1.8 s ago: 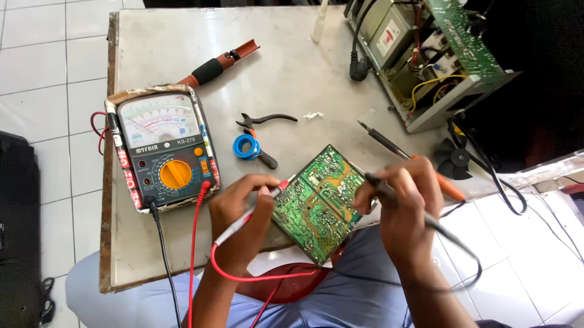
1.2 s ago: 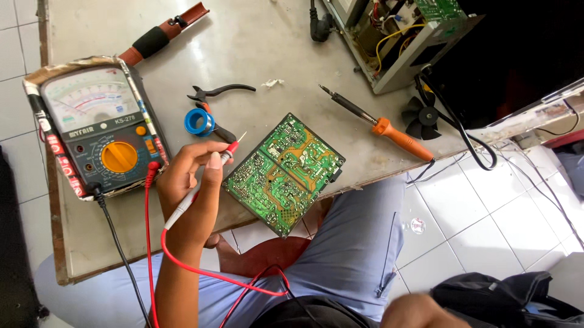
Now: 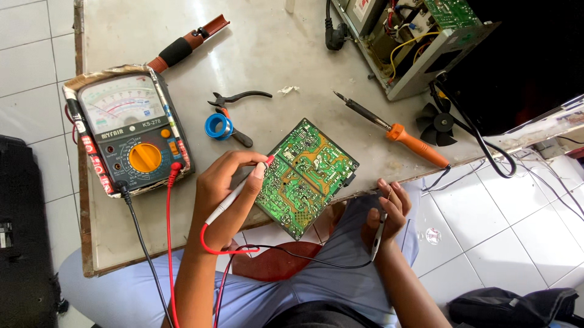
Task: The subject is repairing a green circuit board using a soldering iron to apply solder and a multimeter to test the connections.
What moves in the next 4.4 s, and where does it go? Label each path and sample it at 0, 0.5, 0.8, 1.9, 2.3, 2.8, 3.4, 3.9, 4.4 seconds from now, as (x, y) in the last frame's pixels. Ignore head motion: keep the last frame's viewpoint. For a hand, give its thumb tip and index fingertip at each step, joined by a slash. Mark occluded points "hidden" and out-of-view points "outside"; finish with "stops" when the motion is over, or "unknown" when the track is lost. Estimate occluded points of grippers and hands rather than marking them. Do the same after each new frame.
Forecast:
red multimeter probe: (237, 191) (267, 213) (265, 213) (268, 226) stops
black and grey multimeter probe: (379, 233) (394, 245) (362, 215) (361, 210) (359, 206) (359, 206) (371, 207) stops
left hand: (260, 168)/(266, 161) (293, 192)/(301, 187) (289, 191)/(296, 185) (297, 201)/(304, 188) (296, 202)/(301, 192) (293, 198)/(300, 190) (301, 201)/(306, 191) stops
right hand: (372, 213)/(380, 202) (387, 216)/(372, 199) (327, 192)/(330, 184) (333, 184)/(334, 181) (325, 181)/(331, 178) (326, 180)/(330, 178) (341, 179)/(344, 178) stops

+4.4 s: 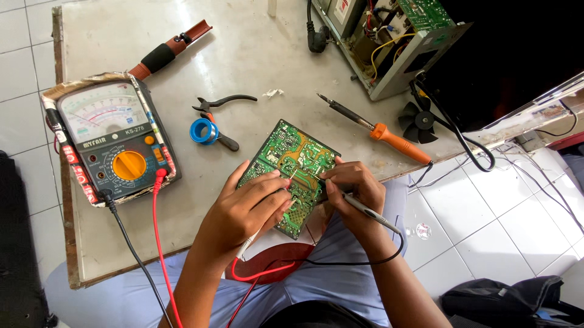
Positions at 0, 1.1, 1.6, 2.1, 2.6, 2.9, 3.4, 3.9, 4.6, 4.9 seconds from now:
red multimeter probe: (255, 232) (258, 230) (297, 231) (284, 232) (284, 231) (273, 228) (239, 285) (242, 257) (248, 267) (250, 269)
black and grey multimeter probe: (360, 207) (372, 197) (372, 194) (373, 194) (373, 194) (377, 195) (351, 259) (318, 245) (309, 248) (308, 251)
left hand: (288, 203)/(289, 195) (294, 206)/(296, 198) (319, 195)/(318, 193) (307, 202)/(305, 198) (306, 197)/(307, 197) (290, 211)/(285, 195) (255, 287)/(253, 277) (255, 247)/(254, 241) (243, 273)/(236, 263) (252, 275)/(248, 265)
right hand: (326, 180)/(331, 183) (336, 173)/(342, 172) (339, 170)/(342, 172) (339, 170)/(342, 171) (339, 171)/(341, 172) (355, 172)/(347, 170) (332, 238)/(331, 234) (318, 236)/(317, 236) stops

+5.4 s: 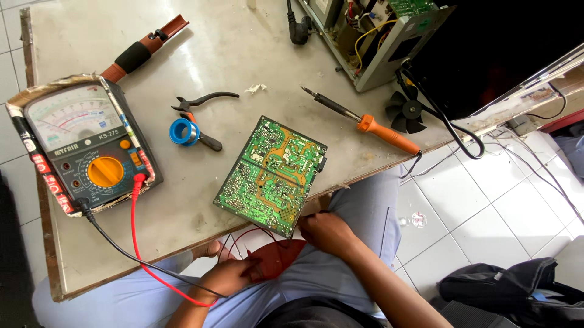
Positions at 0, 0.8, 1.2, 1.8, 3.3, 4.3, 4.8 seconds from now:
red multimeter probe: (255, 267) (268, 259) (252, 267) (252, 267) hidden hidden hidden
blue solder wire spool: (184, 131) (184, 131) (184, 131) (184, 131) (259, 261) (257, 264) (253, 273)
orange-handled soldering iron: (366, 123) (366, 123) (366, 123) (366, 123) (366, 123) (368, 136) (454, 176)
left hand: (252, 274)/(260, 263) (250, 271)/(258, 267) (174, 298)/(179, 272) (187, 156)/(178, 116) (273, 261)/(270, 253) (272, 261)/(264, 264) (272, 264)/(262, 267)
right hand: (308, 230)/(310, 231) (293, 253)/(285, 244) (291, 248)/(297, 248) (289, 251)/(289, 249) (271, 248)/(278, 255) (377, 158)/(387, 149) unknown

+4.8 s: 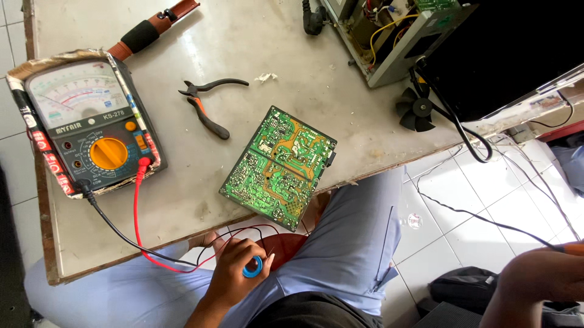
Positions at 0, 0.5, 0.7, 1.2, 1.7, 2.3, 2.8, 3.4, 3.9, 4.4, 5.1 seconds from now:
green circuit board: (278, 168) (278, 168) (267, 163) (260, 152) (268, 158) stops
blue solder wire spool: (252, 266) (263, 251) (269, 243) (243, 156) (251, 160) (315, 293) (315, 283) (287, 286) (237, 243) (228, 243) (231, 243)
orange-handled soldering iron: (459, 179) (527, 218) (552, 231) (544, 209) (424, 154) (377, 237) (393, 222) (398, 235) (395, 237) (373, 236) (371, 235)
left hand: (273, 258)/(262, 261) (300, 234)/(296, 242) (270, 218)/(266, 226) (250, 144)/(244, 147) (278, 145)/(275, 145) (355, 294)/(353, 289) (348, 296)/(335, 280) (316, 280)/(307, 280) (256, 230)/(249, 234) (245, 238)/(241, 235) (248, 236)/(241, 235)

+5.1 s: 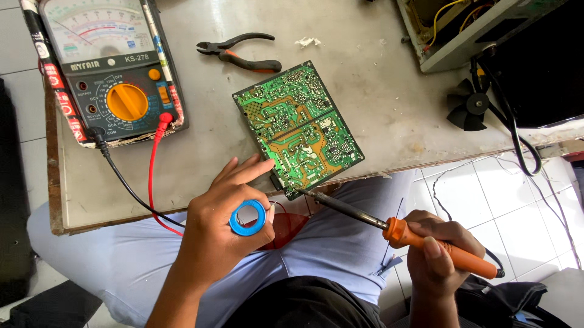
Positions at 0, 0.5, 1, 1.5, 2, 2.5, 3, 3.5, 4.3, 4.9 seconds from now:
blue solder wire spool: (247, 218) (251, 217) (244, 213) (243, 210) (242, 211) (241, 211) (240, 211) (243, 211) (257, 208) (254, 208)
orange-handled soldering iron: (396, 232) (397, 232) (398, 230) (397, 223) (401, 202) (402, 202) (407, 201) (414, 199) (407, 202) (404, 203)
right hand: (428, 241)/(417, 233) (431, 240)/(420, 232) (432, 238)/(422, 230) (432, 227)/(420, 224) (434, 202)/(423, 206) (436, 202)/(424, 204) (442, 201)/(426, 202) (451, 195)/(434, 199) (440, 202)/(425, 202) (436, 206)/(427, 208)

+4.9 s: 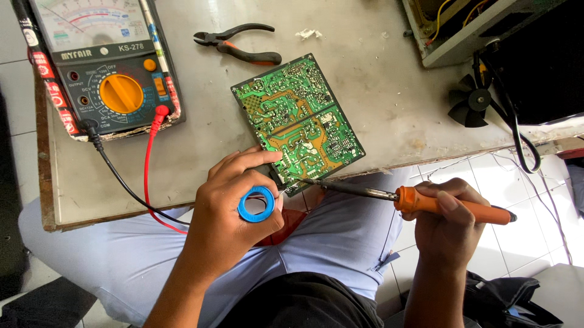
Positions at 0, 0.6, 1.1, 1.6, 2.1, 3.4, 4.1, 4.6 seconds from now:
orange-handled soldering iron: (406, 200) (405, 204) (407, 205) (406, 202) (407, 203) (409, 202) (445, 211) (400, 219)
right hand: (439, 202)/(430, 205) (437, 207)/(430, 211) (438, 208)/(428, 209) (438, 205)/(433, 209) (439, 205)/(435, 208) (444, 205)/(436, 209) (486, 224)/(479, 233) (437, 226)/(423, 218)

